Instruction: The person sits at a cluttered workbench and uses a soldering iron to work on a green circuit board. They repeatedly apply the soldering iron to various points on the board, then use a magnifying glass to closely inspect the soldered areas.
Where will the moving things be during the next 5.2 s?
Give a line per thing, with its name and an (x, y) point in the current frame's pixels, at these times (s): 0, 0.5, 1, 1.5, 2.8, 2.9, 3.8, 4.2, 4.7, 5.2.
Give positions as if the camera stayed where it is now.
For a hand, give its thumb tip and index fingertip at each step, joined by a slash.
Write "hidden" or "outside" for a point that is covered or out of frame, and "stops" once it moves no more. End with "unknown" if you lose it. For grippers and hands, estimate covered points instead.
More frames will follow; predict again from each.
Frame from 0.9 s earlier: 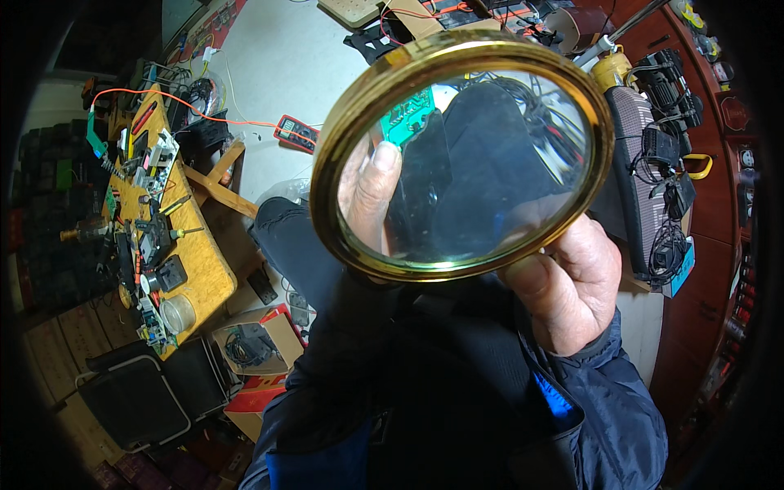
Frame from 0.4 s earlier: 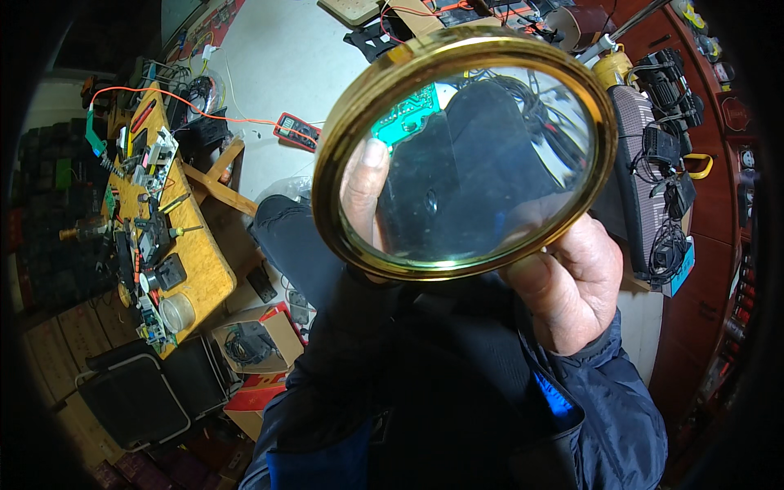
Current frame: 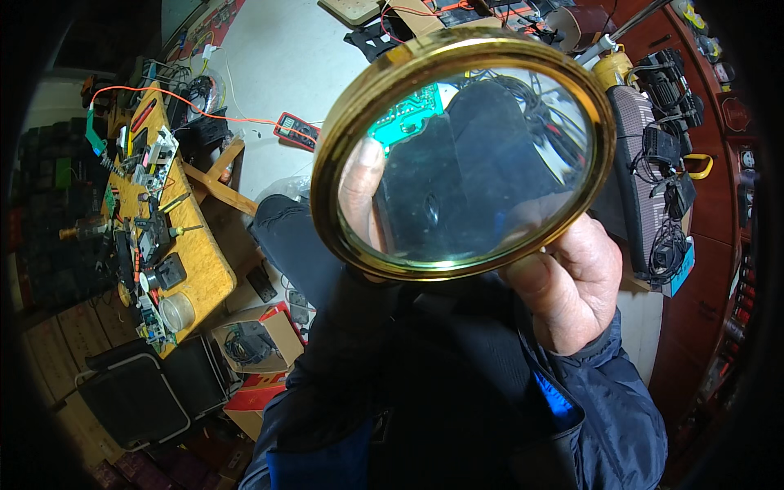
gold-rimmed magnifying glass: (464, 160) (461, 160) (459, 158) (461, 158) (449, 168) (449, 166) (460, 158) stops
green circuit board in black casing: (410, 130) (410, 129) (414, 126) (413, 127) (396, 140) (396, 140) (412, 130) stops
left hand: (360, 140)/(408, 104) (358, 144)/(404, 105) (369, 143)/(407, 106) (376, 147)/(408, 110) (373, 141)/(441, 141) (375, 139)/(443, 141) (383, 146)/(409, 120) (384, 164)/(401, 141) (374, 163)/(392, 134) (378, 157)/(400, 128)
right hand: (501, 271)/(492, 238) (499, 270)/(494, 238) (495, 269)/(490, 235) (498, 267)/(488, 233) (495, 271)/(480, 238) (496, 273)/(480, 237) (507, 264)/(483, 223) stops

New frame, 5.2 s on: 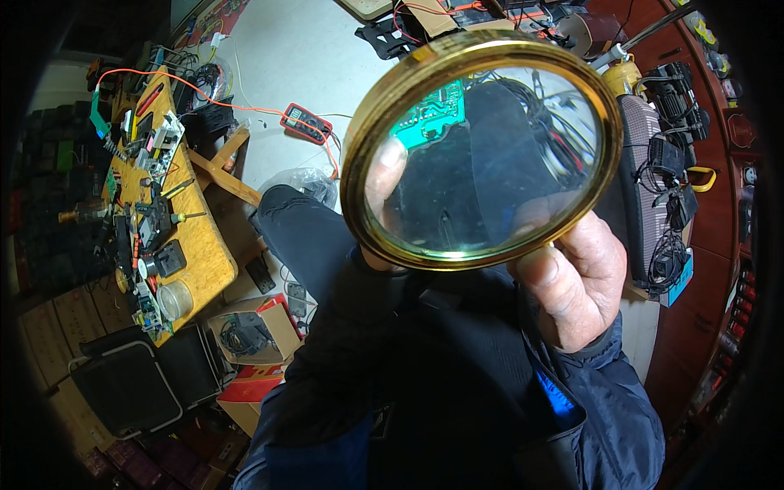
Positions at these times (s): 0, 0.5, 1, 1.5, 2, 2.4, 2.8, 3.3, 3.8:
left hand: (392, 150)/(415, 123) (393, 154)/(420, 132) (394, 152)/(427, 126) (389, 149)/(431, 112) (381, 140)/(429, 98) (388, 143)/(433, 94) (391, 134)/(447, 104) (385, 125)/(422, 114) (382, 149)/(419, 111)
right hand: (527, 262)/(503, 218) (524, 262)/(502, 227) (520, 266)/(499, 234) (521, 265)/(500, 239) (513, 267)/(499, 241) (511, 267)/(497, 240) (511, 266)/(497, 241) (518, 263)/(497, 238) (522, 263)/(499, 228)

